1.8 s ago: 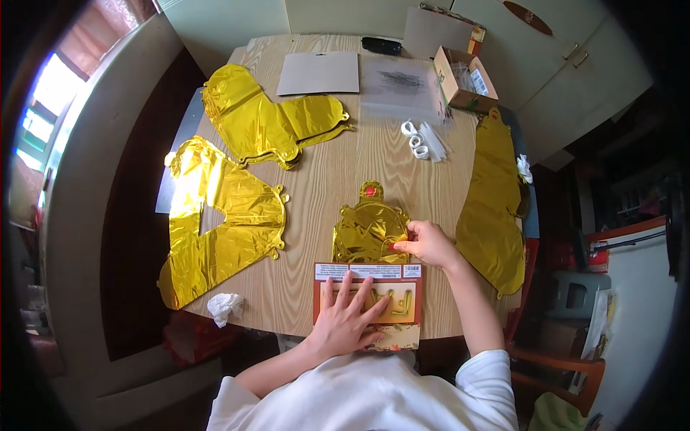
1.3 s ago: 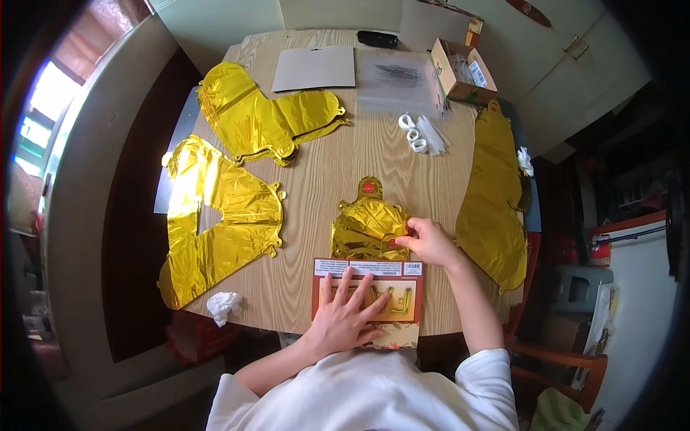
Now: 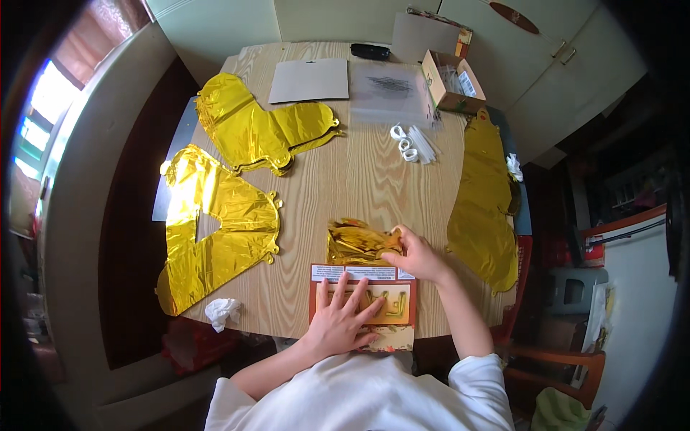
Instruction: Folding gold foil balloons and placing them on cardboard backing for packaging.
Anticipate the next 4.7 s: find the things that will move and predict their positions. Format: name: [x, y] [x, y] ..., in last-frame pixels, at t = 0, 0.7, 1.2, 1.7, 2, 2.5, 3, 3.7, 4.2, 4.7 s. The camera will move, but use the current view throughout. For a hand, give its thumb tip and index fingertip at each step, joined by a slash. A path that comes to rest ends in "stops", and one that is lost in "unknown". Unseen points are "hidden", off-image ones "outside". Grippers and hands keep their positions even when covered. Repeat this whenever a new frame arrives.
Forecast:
folded gold foil balloon bundle: [363, 244] [362, 247] [365, 241] [364, 286] [357, 291] [357, 294] [362, 297] [358, 296] [363, 296] [366, 292]
right hand: [382, 252]/[386, 231] [379, 253]/[380, 246] [382, 254]/[387, 248] [388, 286]/[383, 281] [382, 300]/[380, 295] [384, 298]/[381, 296] [386, 300]/[379, 296] [366, 299]/[369, 271] [367, 301]/[368, 274] [373, 306]/[389, 268]

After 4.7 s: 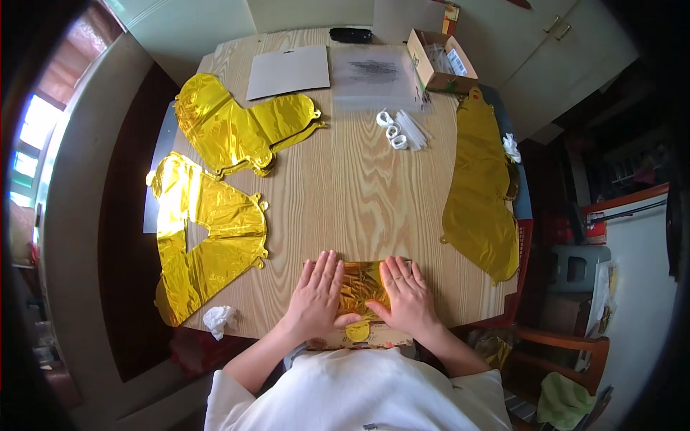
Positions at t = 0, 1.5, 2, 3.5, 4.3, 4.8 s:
left hand: [361, 315]/[337, 261] [364, 285]/[387, 261] stops
right hand: [369, 302]/[384, 263] [362, 326]/[370, 294] [367, 302]/[370, 293] [369, 304]/[368, 300] [352, 300]/[360, 306] [352, 304]/[358, 309]

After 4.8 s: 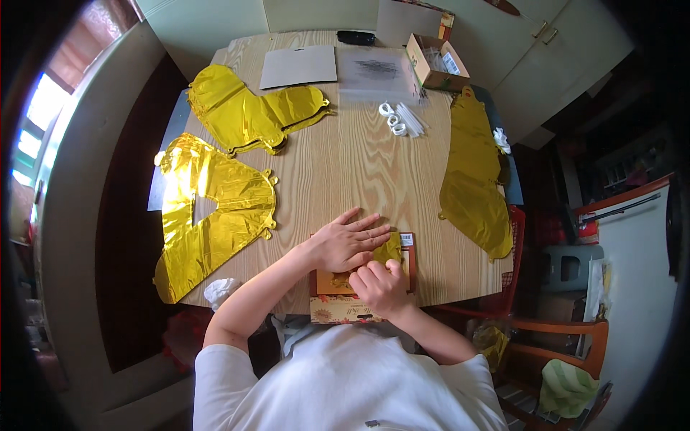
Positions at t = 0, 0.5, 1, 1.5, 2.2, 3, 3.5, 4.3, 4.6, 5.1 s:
folded gold foil balloon bundle: [364, 261] [366, 264] [370, 266] [372, 263] [367, 264] [357, 261] [359, 261] [361, 266] [363, 273] [337, 290]
printed cardboard backing card: [363, 279] [363, 279] [363, 279] [363, 279] [363, 279] [363, 279] [363, 279] [438, 317] [510, 237] [420, 231]
left hand: [368, 255]/[387, 235] [371, 258]/[389, 236] [370, 267]/[387, 237] [373, 280]/[377, 235] [357, 279]/[350, 233] [341, 267]/[322, 222] [374, 266]/[385, 233] [373, 274]/[385, 243] [374, 313]/[381, 259] [326, 317]/[339, 293]
right hand: [356, 276]/[362, 281] [367, 304]/[368, 292] [386, 256]/[390, 242] [378, 284]/[388, 244] [375, 289]/[391, 241] [374, 284]/[397, 231] [373, 314]/[377, 278] [491, 324]/[488, 321] [528, 281]/[530, 271] [456, 246]/[454, 234]

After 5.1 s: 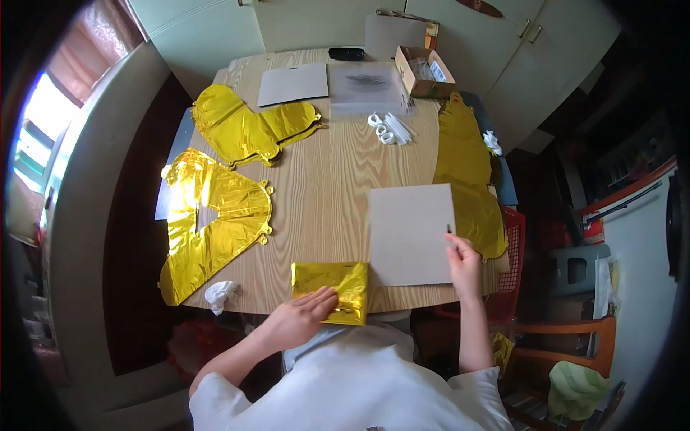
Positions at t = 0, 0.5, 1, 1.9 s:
folded gold foil balloon bundle: [330, 292] [336, 254] [347, 249] [352, 250]
printed cardboard backing card: [412, 235] [353, 246] stops
left hand: [319, 318]/[331, 295] [312, 251]/[329, 252] [324, 248]/[334, 245] [343, 286]/[345, 225]
right hand: [449, 248]/[447, 237] [388, 265]/[385, 249] [362, 268]/[369, 221] [366, 284]/[370, 221]

